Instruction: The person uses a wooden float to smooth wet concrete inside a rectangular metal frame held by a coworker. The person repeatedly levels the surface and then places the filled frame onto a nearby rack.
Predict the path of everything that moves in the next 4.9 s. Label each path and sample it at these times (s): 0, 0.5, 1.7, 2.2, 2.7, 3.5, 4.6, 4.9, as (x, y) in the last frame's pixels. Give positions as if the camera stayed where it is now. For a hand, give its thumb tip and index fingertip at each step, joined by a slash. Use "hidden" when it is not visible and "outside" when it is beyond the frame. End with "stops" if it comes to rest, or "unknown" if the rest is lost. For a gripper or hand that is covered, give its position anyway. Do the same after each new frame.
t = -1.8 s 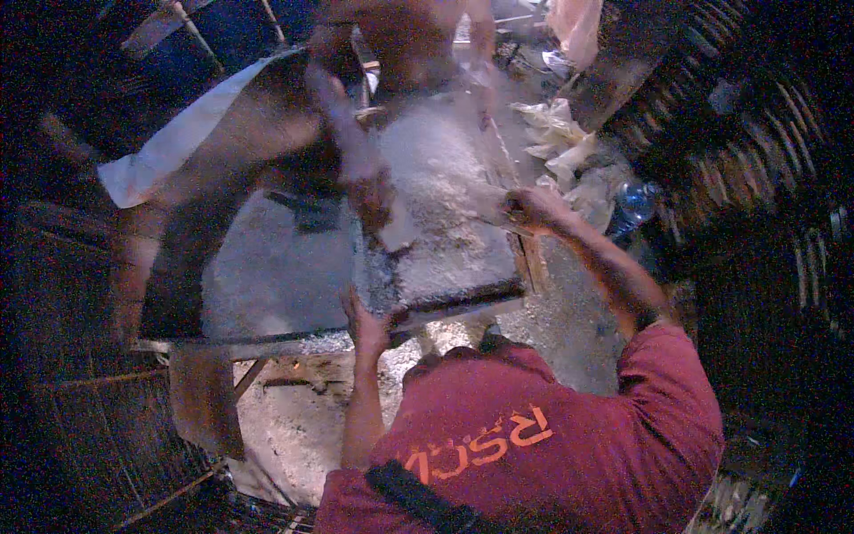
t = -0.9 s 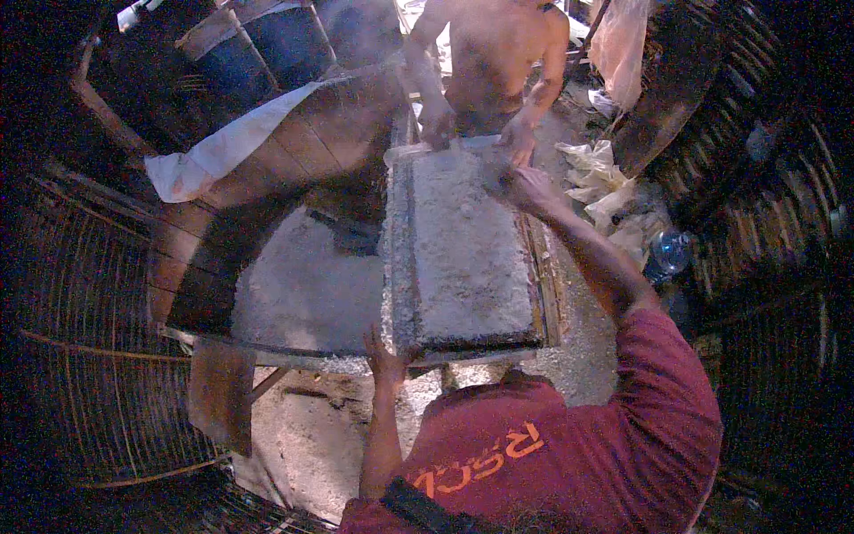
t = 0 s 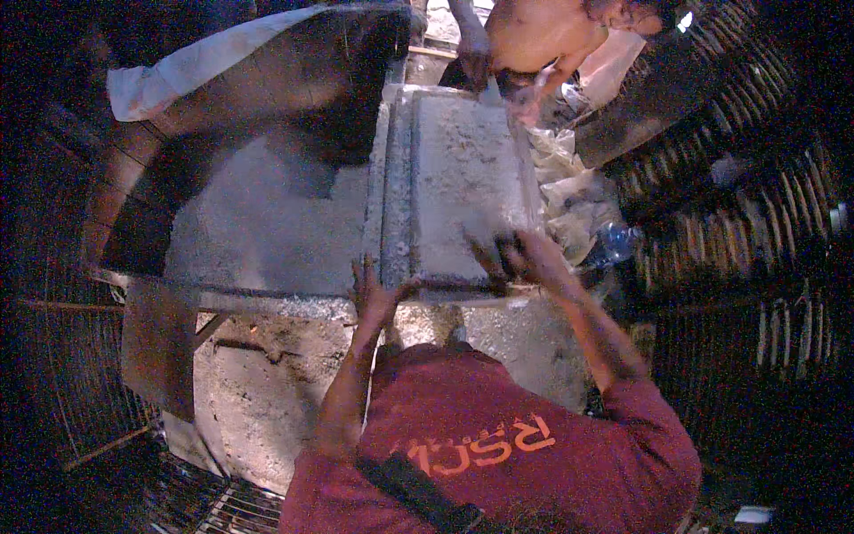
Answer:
wooden float with dark handle: (491, 248) (502, 263) (538, 257) (564, 295) (515, 255) (450, 227) (486, 241) (497, 230)
right hand: (506, 240)/(508, 225) (519, 265)/(514, 260) (527, 273)/(532, 262) (570, 304)/(571, 296) (509, 247)/(524, 231) (437, 243)/(451, 228) (516, 263)/(504, 235) (524, 261)/(517, 241)

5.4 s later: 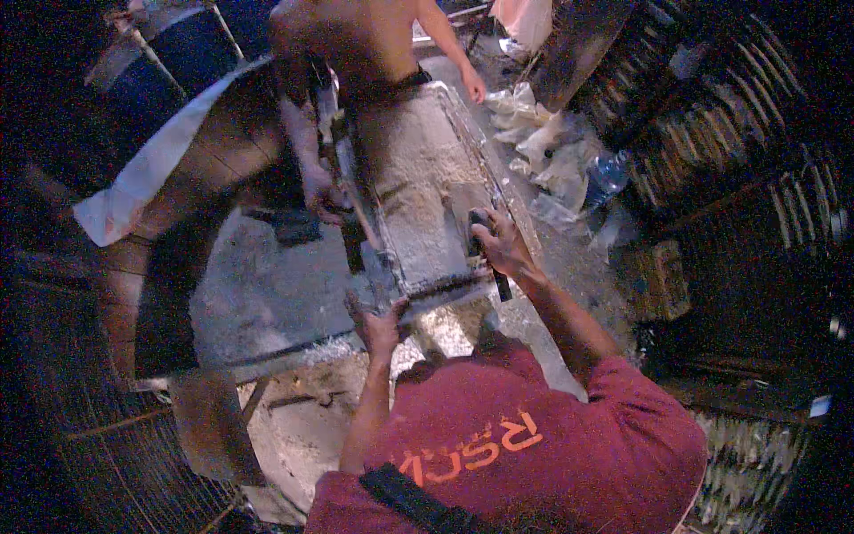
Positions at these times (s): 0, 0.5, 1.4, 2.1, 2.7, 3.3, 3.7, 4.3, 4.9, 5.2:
wooden float with dark handle: (474, 220) (449, 200) (593, 216) (550, 205) (553, 223) (571, 246) (510, 298) (619, 315) (682, 344) (707, 319)
plastic-lined tray with pale slab: (423, 191) (423, 191) (423, 191) (431, 191) (431, 185) (474, 158) (487, 183) (649, 203) (681, 240) (682, 222)
left hand: (408, 307)/(353, 291) (405, 296)/(349, 284) (326, 312)/(320, 309) (368, 281)/(361, 280) (350, 253)/(360, 274) (379, 203)/(382, 210) (403, 166)/(409, 171) (566, 134)/(581, 148) (617, 163)/(630, 173) (636, 148)/(647, 165)
right hand: (483, 219)/(482, 206) (455, 204)/(454, 194) (579, 248)/(562, 240) (559, 231)/(539, 233) (552, 252)/(542, 251) (541, 274)/(546, 267) (476, 288)/(484, 301) (594, 296)/(593, 293) (661, 329)/(661, 332) (687, 309)/(690, 313)

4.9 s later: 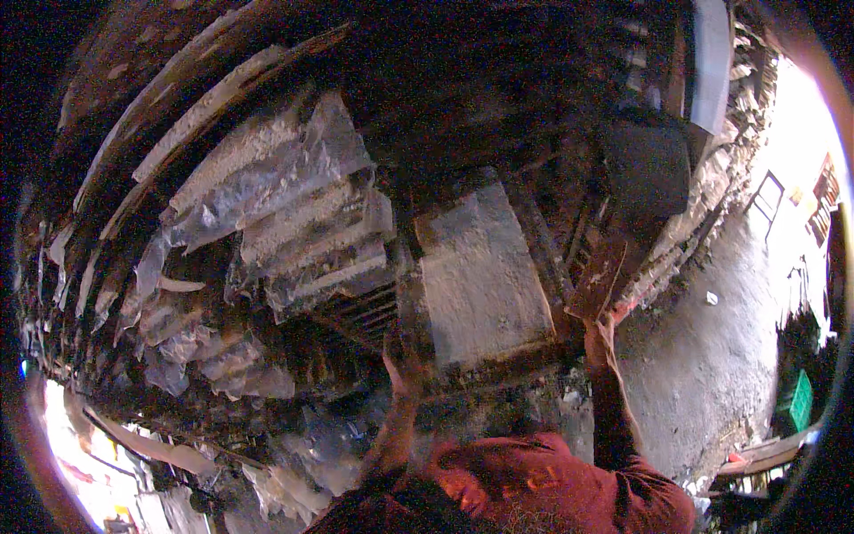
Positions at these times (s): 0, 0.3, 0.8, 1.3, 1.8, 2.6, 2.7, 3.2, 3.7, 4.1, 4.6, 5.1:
wooden float with dark handle: (596, 279) (561, 235) (517, 214) (445, 246) (481, 259) (498, 417) (504, 415) (514, 474) outside hidden hidden hidden
plastic-lined tray with pale slab: (483, 278) (456, 267) (429, 267) (356, 316) (378, 308) hidden hidden hidden hidden hidden hidden hidden
left hand: (388, 349)/(398, 329) (369, 316)/(387, 302) (343, 327)/(343, 323) (293, 333)/(294, 335) (316, 363)/(329, 358) outside outside outside unknown
right hand: (583, 311)/(581, 305) (552, 266)/(552, 258) (507, 239)/(511, 222) (446, 264)/(439, 267) (472, 267)/(461, 266) (504, 412)/(514, 412) (506, 414)/(516, 414) (515, 477)/(525, 470) outside unknown

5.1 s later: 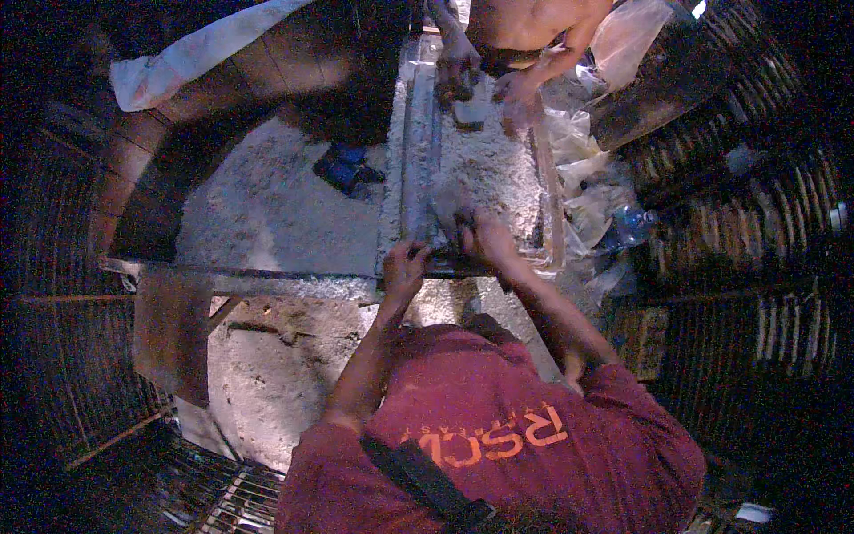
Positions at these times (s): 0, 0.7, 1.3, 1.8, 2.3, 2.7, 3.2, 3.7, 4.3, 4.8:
wooden float with dark handle: (452, 211) (523, 196) (522, 165) (512, 180) (508, 215) (481, 133) (528, 224) (513, 184) (558, 217) (502, 182)
left hand: (424, 250)/(421, 249) (420, 251)/(417, 250) (413, 256)/(409, 254) (417, 252)/(412, 251) (418, 252)/(414, 250) (419, 249)/(412, 248) (419, 249)/(396, 232) (421, 249)/(377, 226) (425, 248)/(375, 223) unknown
right hand: (464, 233)/(471, 221) (544, 224)/(541, 214) (540, 178)/(542, 167) (533, 183)/(535, 177) (528, 221)/(524, 212) (498, 141)/(498, 137) (517, 224)/(518, 215) (513, 193)/(516, 181) (551, 228)/(560, 220) (511, 202)/(513, 192)

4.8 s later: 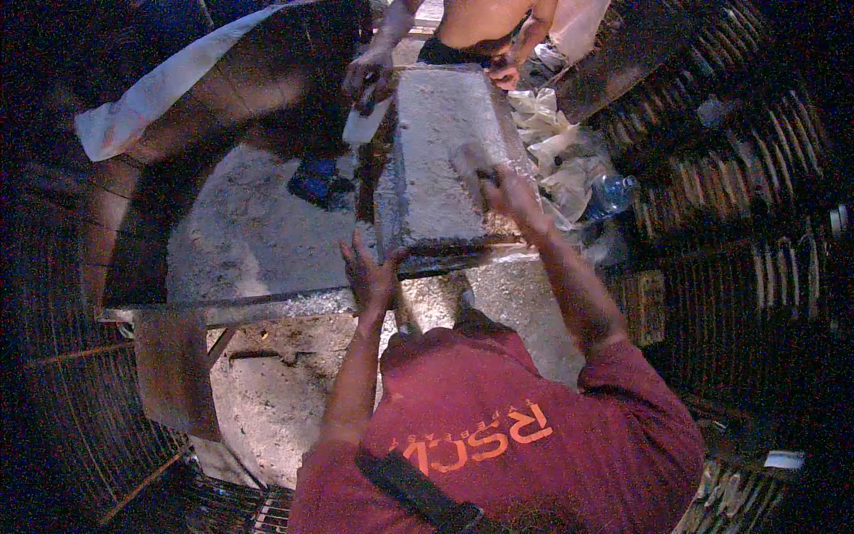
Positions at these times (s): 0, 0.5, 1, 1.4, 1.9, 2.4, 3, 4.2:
wooden float with dark handle: (476, 172) (460, 208) (519, 243) (522, 203) (445, 195) (433, 171) (450, 217) (490, 153)
right hand: (488, 190)/(489, 180) (472, 242)/(472, 228) (539, 264)/(535, 250) (525, 209)/(531, 195) (444, 214)/(455, 187) (428, 176)/(437, 152) (479, 221)/(464, 203) (487, 166)/(487, 164)

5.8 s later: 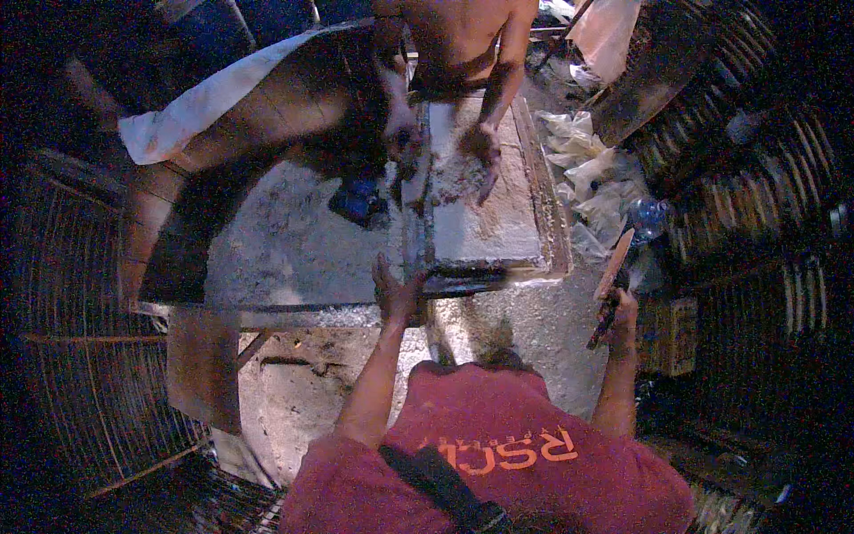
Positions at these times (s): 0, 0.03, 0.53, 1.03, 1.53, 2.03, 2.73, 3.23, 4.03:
wooden float with dark handle: (615, 264) (610, 267) (617, 291) (651, 313) (637, 293) (607, 264) (601, 260) (599, 240) (584, 266)
plastic-lined tray with pale slab: (480, 191) (480, 191) (480, 191) (480, 191) (480, 191) (480, 191) (480, 191) (481, 184) (484, 172)
left hand: (426, 274)/(379, 257) (425, 273)/(378, 256) (411, 272)/(361, 263) (405, 270)/(359, 272) (402, 275)/(367, 269) (395, 274)/(391, 267) (405, 269)/(401, 263) (404, 242)/(397, 246) (385, 223)/(381, 227)
right hand: (615, 289)/(609, 290) (616, 290)/(608, 293) (619, 310)/(608, 308) (634, 330)/(624, 311) (634, 314)/(602, 301) (587, 278)/(569, 268) (587, 271)/(575, 266) (590, 253)/(581, 251) (576, 307)/(571, 302)

